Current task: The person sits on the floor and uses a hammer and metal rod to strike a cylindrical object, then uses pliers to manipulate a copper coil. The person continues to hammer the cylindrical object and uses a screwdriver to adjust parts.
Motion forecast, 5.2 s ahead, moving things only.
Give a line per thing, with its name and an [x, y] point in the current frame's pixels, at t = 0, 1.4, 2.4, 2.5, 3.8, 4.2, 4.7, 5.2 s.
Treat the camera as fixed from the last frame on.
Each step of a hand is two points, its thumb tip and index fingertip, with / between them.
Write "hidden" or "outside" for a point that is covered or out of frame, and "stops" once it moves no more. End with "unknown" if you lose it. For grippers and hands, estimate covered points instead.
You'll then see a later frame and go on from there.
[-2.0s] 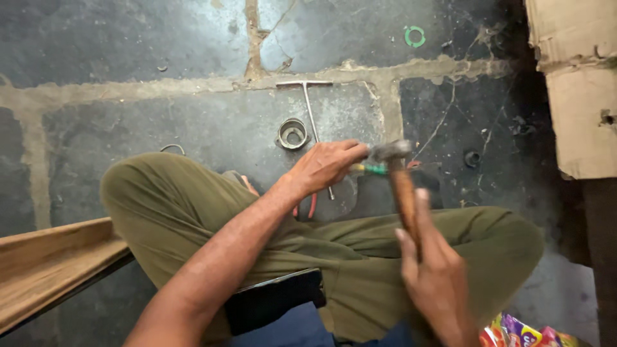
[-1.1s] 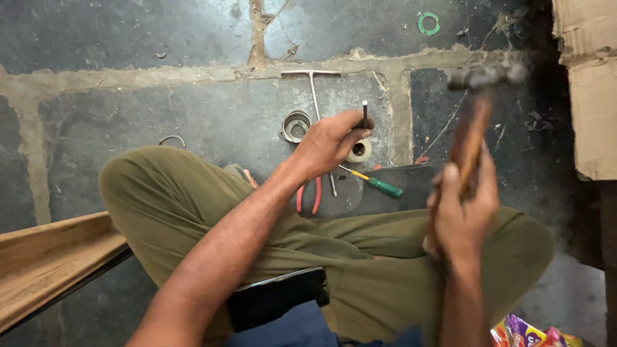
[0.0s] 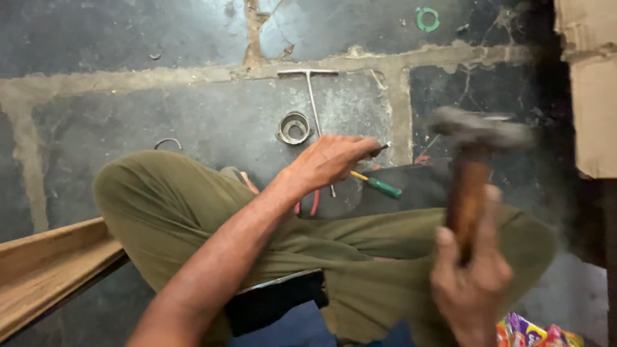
ball-peen hammer with wooden handle: [469, 188] [504, 206] [419, 193] [421, 190] [453, 212] [453, 221] [410, 119] [405, 122]
thin metal rod: [377, 149] [379, 150] [377, 154] [381, 150] [361, 129] [360, 134] [331, 119] [348, 148]
cream plastic cylindrical spool: hidden hidden hidden hidden hidden hidden [329, 149] [340, 158]
left hand: [363, 157]/[375, 149] [373, 161]/[377, 151] [372, 163]/[376, 151] [371, 160]/[380, 148] [349, 143]/[354, 128] [339, 142]/[343, 135] [323, 155]/[315, 132] [342, 172]/[336, 143]
right hand: [446, 227]/[493, 187] [464, 253]/[520, 220] [424, 233]/[446, 191] [423, 234]/[450, 194] [440, 245]/[459, 212] [437, 249]/[456, 216] [402, 140]/[420, 111] [356, 165]/[356, 134]

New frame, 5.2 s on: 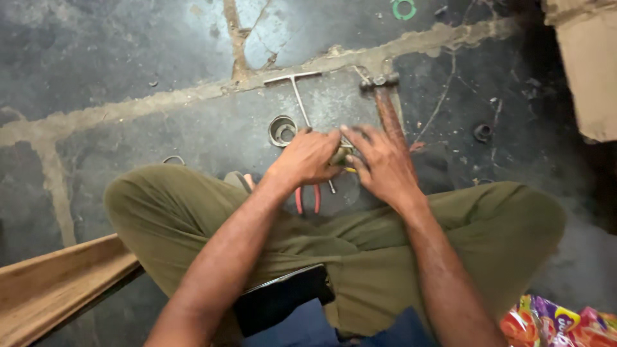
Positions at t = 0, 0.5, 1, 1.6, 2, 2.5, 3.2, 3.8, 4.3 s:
thin metal rod: [345, 146] [385, 124] [387, 130] [379, 137] [376, 130] [385, 130] [397, 130] [385, 138] [388, 134]
cream plastic cylindrical spool: [338, 156] [346, 146] [335, 143] [333, 147] [332, 149] [331, 153] [348, 148] [349, 130] [352, 130]
left hand: [342, 170]/[333, 142] [345, 135]/[347, 128] [333, 126]/[333, 116] [354, 151]/[361, 128] [338, 149]/[351, 136] [337, 127]/[338, 120] [351, 155]/[335, 140] [356, 139]/[343, 114] [360, 147]/[359, 109]
right hand: [353, 161]/[348, 130] [425, 118]/[410, 116] [420, 123]/[410, 122] [397, 134]/[390, 129] [391, 127]/[395, 113] [352, 149]/[366, 120] [390, 129]/[391, 123] [377, 136]/[382, 134] [383, 130]/[388, 131]

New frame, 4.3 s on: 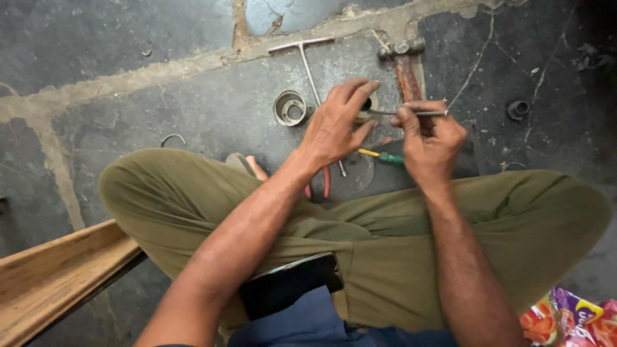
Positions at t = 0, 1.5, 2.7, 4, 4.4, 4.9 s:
ball-peen hammer with wooden handle: [409, 85] [409, 85] [408, 87] [434, 184] [489, 114] [472, 122]
thin metal rod: [407, 113] [398, 112] [404, 110] [399, 115] [383, 69] [415, 128]
cream plastic cylindrical spool: [366, 107] [352, 107] hidden hidden [365, 107] [365, 107]
left hand: [374, 125]/[376, 82] [369, 130]/[368, 96] [375, 119]/[377, 110] [362, 122]/[370, 112] [362, 95]/[371, 95] [385, 145]/[399, 129]
right hand: [402, 108]/[407, 109] [392, 108]/[396, 107] [400, 125]/[421, 96] [424, 189]/[452, 153] [446, 114]/[477, 86] [423, 128]/[443, 115]

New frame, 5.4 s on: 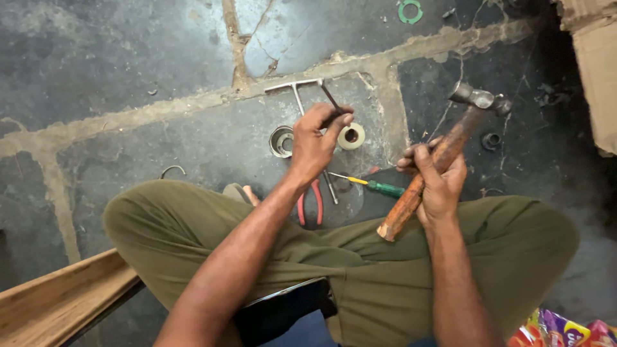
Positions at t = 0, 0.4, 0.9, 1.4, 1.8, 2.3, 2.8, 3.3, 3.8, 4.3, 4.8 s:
ball-peen hammer with wooden handle: [445, 152] [442, 153] [446, 155] [501, 124] [461, 135] [493, 137] [440, 167] [446, 182] [444, 184] [448, 198] [446, 200]
thin metal rod: [334, 102] [343, 107] [361, 118] [369, 119] [371, 119] [368, 116] [354, 101] [361, 114] [353, 124] [344, 115] [367, 136]
left hand: [347, 119]/[347, 111] [349, 125]/[348, 117] [357, 132]/[359, 124] [365, 132]/[363, 124] [363, 130]/[361, 124] [362, 131]/[360, 124] [356, 121]/[356, 110] [355, 132]/[358, 124] [358, 139]/[353, 129] [352, 134]/[335, 123] [366, 153]/[360, 145]
right hand: [420, 148]/[432, 144] [416, 151]/[430, 145] [432, 181]/[472, 133] [467, 153]/[533, 87] [446, 166]/[487, 106] [465, 166]/[528, 107] [427, 175]/[456, 130] [435, 188]/[461, 149] [432, 193]/[458, 153] [436, 199]/[448, 169] [433, 206]/[448, 173]

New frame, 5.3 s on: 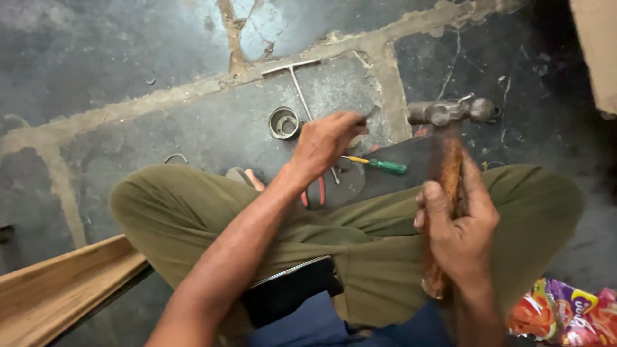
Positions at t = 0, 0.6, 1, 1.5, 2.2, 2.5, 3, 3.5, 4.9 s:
ball-peen hammer with wooden handle: [445, 173] [442, 178] [440, 161] [443, 143] [420, 150] [424, 162] [483, 171] [470, 198] [470, 185]
thin metal rod: [366, 117] [369, 116] [374, 117] [378, 115] [370, 115] [366, 118] [370, 126] [377, 147] [381, 144]
left hand: [362, 130]/[363, 122] [369, 130]/[364, 120] [370, 129]/[367, 121] [371, 130]/[368, 124] [369, 132]/[366, 124] [364, 130]/[365, 123] [372, 145]/[371, 136] [360, 152]/[368, 144] [354, 155]/[368, 146]
right hand: [428, 183]/[449, 144] [428, 187]/[445, 151] [424, 171]/[452, 126] [432, 157]/[464, 108] [408, 164]/[428, 110] [413, 181]/[435, 128] [467, 182]/[499, 138] [456, 215]/[499, 173] [452, 201]/[492, 153]

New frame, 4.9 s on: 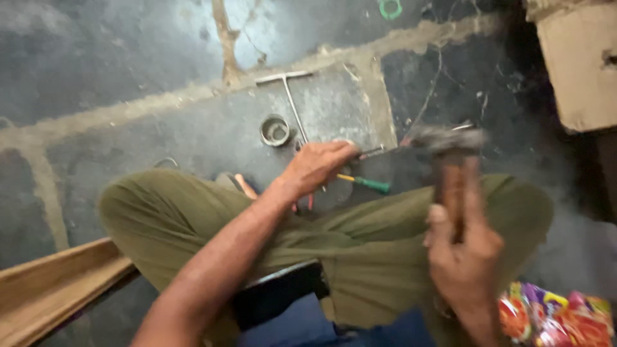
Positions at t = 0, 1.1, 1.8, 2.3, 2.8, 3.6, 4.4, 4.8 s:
ball-peen hammer with wooden handle: [450, 193] [394, 119] [396, 110] [397, 94] [421, 103] stops
thin metal rod: [368, 152] [371, 105] [358, 92] [393, 133] [363, 144] [357, 148] [374, 160] [381, 170]
cream plastic cylindrical spool: hidden [374, 148] [358, 134] [352, 150] [340, 154] [347, 148] [362, 160] [368, 169]
left hand: [343, 162]/[356, 155] [370, 174]/[365, 140] [361, 151]/[360, 115] [351, 161]/[362, 140] [333, 150]/[334, 140] [346, 146]/[347, 137] [351, 162]/[357, 151] [357, 173]/[364, 158]
right hand: [433, 208]/[469, 163] [386, 120]/[401, 95] [394, 124]/[405, 96] [406, 103]/[418, 78] [363, 149]/[377, 144] [359, 148]/[381, 151] [374, 154]/[398, 161] [385, 158]/[408, 167]

